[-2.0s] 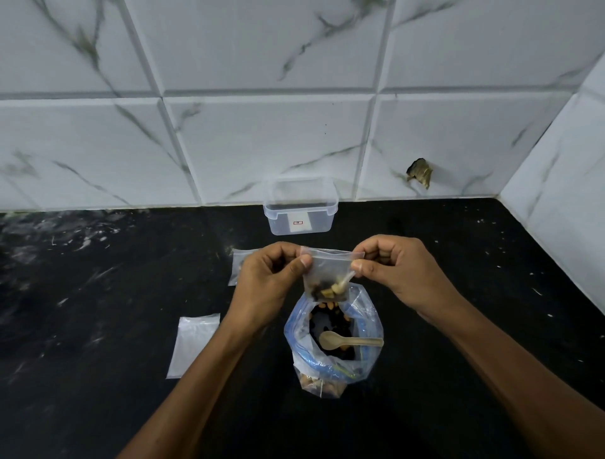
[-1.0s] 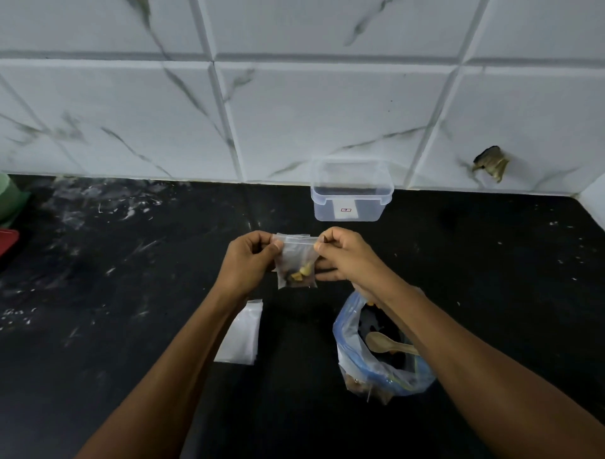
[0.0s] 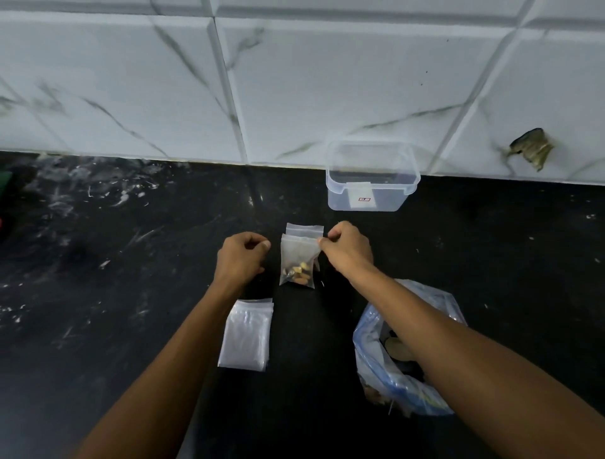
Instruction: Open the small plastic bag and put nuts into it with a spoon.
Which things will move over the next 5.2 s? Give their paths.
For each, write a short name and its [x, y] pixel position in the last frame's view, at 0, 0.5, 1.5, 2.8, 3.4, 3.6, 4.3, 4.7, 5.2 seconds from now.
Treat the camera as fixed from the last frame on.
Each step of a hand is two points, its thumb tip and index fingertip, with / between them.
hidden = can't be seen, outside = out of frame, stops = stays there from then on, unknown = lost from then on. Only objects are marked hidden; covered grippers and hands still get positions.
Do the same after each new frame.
small clear zip bag: [246, 335] [249, 334] [239, 334] [472, 332] [478, 308] [473, 306] [413, 355] [399, 382] [404, 366]
small wooden spoon: [401, 350] [401, 350] [401, 350] [401, 350] [401, 350] [401, 350] [417, 350] [416, 329] [407, 348]
left hand: [265, 242]/[267, 239] [228, 342]/[242, 333] [234, 309]/[246, 319] [474, 352]/[454, 267] [471, 319]/[459, 273] [478, 324]/[460, 274] [432, 372]/[410, 309] [422, 399]/[408, 335] [429, 387]/[406, 326]
right hand: [323, 239]/[328, 236] [267, 306]/[272, 293] [262, 311]/[258, 308] [468, 310]/[472, 292] [451, 317]/[438, 325] [439, 309]/[421, 307] [447, 362]/[444, 351] [444, 340]/[433, 329] [431, 359]/[417, 350]

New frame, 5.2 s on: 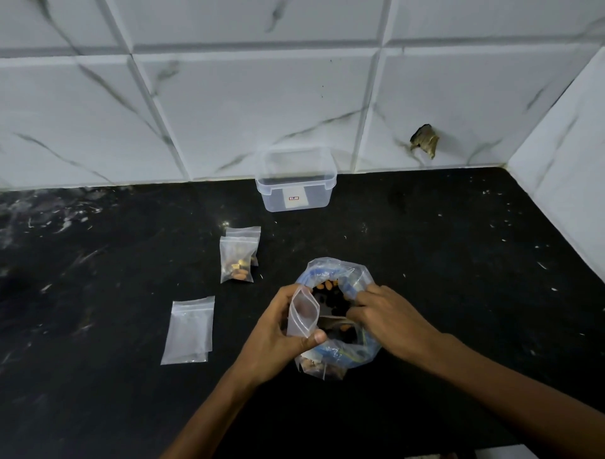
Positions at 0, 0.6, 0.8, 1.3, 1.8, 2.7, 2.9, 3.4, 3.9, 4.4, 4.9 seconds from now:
small clear zip bag: [302, 317] [304, 316] [305, 305] [328, 281] [324, 273] [295, 288] [302, 302] [313, 313] [297, 297] [325, 280] [320, 267]
small wooden spoon: [340, 322] [358, 310] [368, 293] [361, 273] [364, 265] [368, 248] [358, 293] [351, 316] [365, 299] [372, 241] [329, 276]
left hand: [327, 333]/[315, 291] [333, 334]/[319, 289] [331, 323]/[312, 281] [359, 301]/[332, 258] [356, 288]/[338, 252] [323, 299]/[312, 277] [328, 318]/[318, 292] [340, 327]/[331, 301] [325, 310]/[314, 288] [356, 297]/[331, 259] [353, 279]/[337, 262]
right hand: [347, 320]/[338, 316] [376, 303]/[363, 303] [391, 287]/[378, 290] [368, 266]/[359, 271] [357, 326]/[348, 308] [401, 227]/[387, 225] [367, 282]/[357, 280] [352, 306]/[346, 309] [386, 286]/[377, 286] [405, 220]/[391, 219] [340, 286]/[332, 275]

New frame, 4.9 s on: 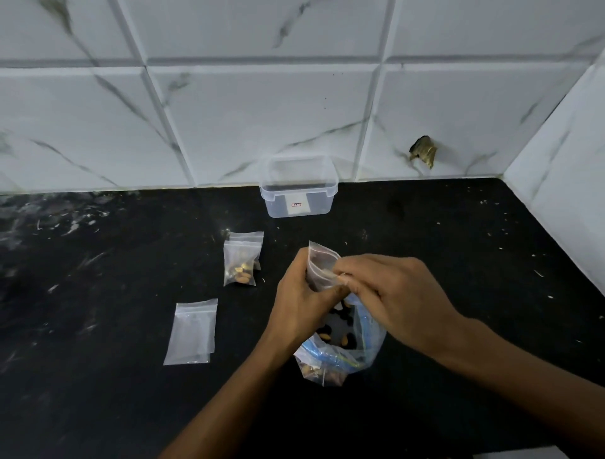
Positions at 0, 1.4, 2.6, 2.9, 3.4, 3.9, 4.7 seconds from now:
small clear zip bag: [322, 269] [310, 309] [302, 300] [311, 292] [335, 280] [300, 303] [314, 323]
small wooden spoon: [331, 275] [344, 300] [361, 312] [384, 260] [347, 282] [383, 263] [353, 319]
left hand: [354, 280]/[338, 265] [333, 322]/[324, 301] [330, 313]/[317, 289] [337, 307]/[321, 278] [359, 295]/[345, 269] [328, 315]/[314, 288] [343, 336]/[330, 304]
right hand: [341, 285]/[334, 276] [353, 301]/[342, 298] [385, 300]/[375, 301] [419, 251]/[407, 248] [354, 282]/[341, 276] [402, 245]/[392, 244] [364, 305]/[357, 308]

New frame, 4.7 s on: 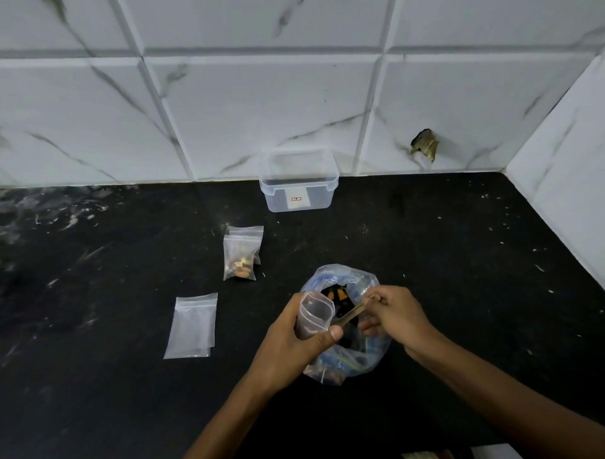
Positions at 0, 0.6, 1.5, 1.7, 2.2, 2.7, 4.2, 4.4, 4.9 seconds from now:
small clear zip bag: [314, 317] [311, 282] [305, 276] [302, 293] [310, 296] [307, 297] [301, 308] [314, 310] [308, 309]
small wooden spoon: [353, 313] [385, 244] [387, 246] [364, 301] [345, 312] [357, 306] [362, 310] [353, 325] [360, 317]
left hand: [343, 330]/[330, 298] [340, 293]/[323, 263] [332, 284]/[318, 257] [329, 302]/[318, 273] [335, 307]/[324, 276] [333, 308]/[323, 276] [327, 318]/[314, 283] [339, 322]/[329, 289] [334, 317]/[320, 285]
right hand: [364, 299]/[357, 302] [423, 227]/[409, 228] [413, 231]/[405, 227] [374, 291]/[367, 290] [355, 302]/[347, 301] [378, 292]/[370, 293] [368, 308]/[363, 309] [362, 316]/[354, 317] [378, 303]/[369, 306]

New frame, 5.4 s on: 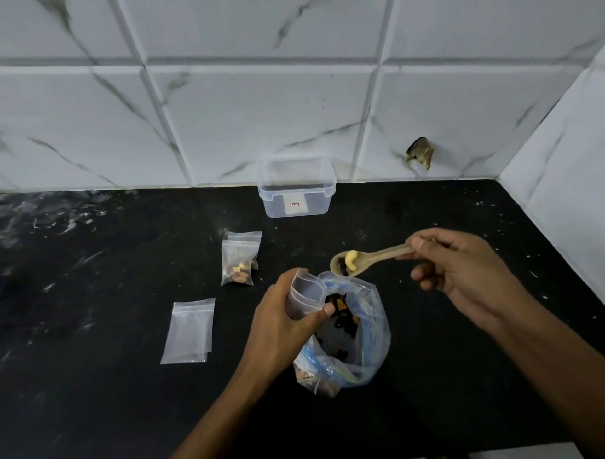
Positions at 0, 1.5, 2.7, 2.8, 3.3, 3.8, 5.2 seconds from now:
small clear zip bag: [305, 297] [300, 307] [314, 300] [314, 300] [318, 298] [300, 292] [321, 284]
small wooden spoon: [378, 256] [343, 301] [364, 265] [360, 265] [354, 277] [376, 281] [352, 329]
left hand: [334, 309]/[312, 271] [327, 315]/[313, 282] [338, 310]/[325, 277] [339, 308]/[326, 274] [343, 308]/[330, 272] [330, 301]/[309, 270] [307, 262]/[315, 264]
right hand: [414, 241]/[401, 242] [356, 295]/[345, 294] [393, 251]/[381, 255] [388, 249]/[376, 252] [376, 266]/[363, 266] [397, 276]/[390, 272] [327, 271]/[322, 266]

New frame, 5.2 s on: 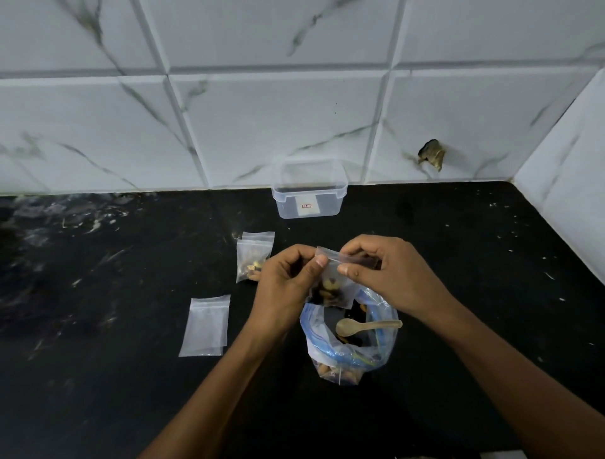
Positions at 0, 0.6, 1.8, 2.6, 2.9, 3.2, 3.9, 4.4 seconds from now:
small clear zip bag: [334, 279] [334, 263] [330, 258] [336, 264] [330, 266] [323, 265] [252, 270] [250, 273]
left hand: [320, 258]/[328, 260] [325, 248]/[330, 247] [314, 243]/[319, 244] [331, 249]/[335, 247] [329, 248]/[330, 245] [307, 251]/[312, 250] [231, 251]/[240, 253] [230, 255]/[239, 256]
right hand: [340, 267]/[335, 261] [338, 249]/[334, 247] [351, 252]/[346, 244] [344, 252]/[339, 251] [343, 252]/[340, 248] [342, 252]/[340, 253] [260, 253]/[262, 252] [250, 268]/[260, 252]

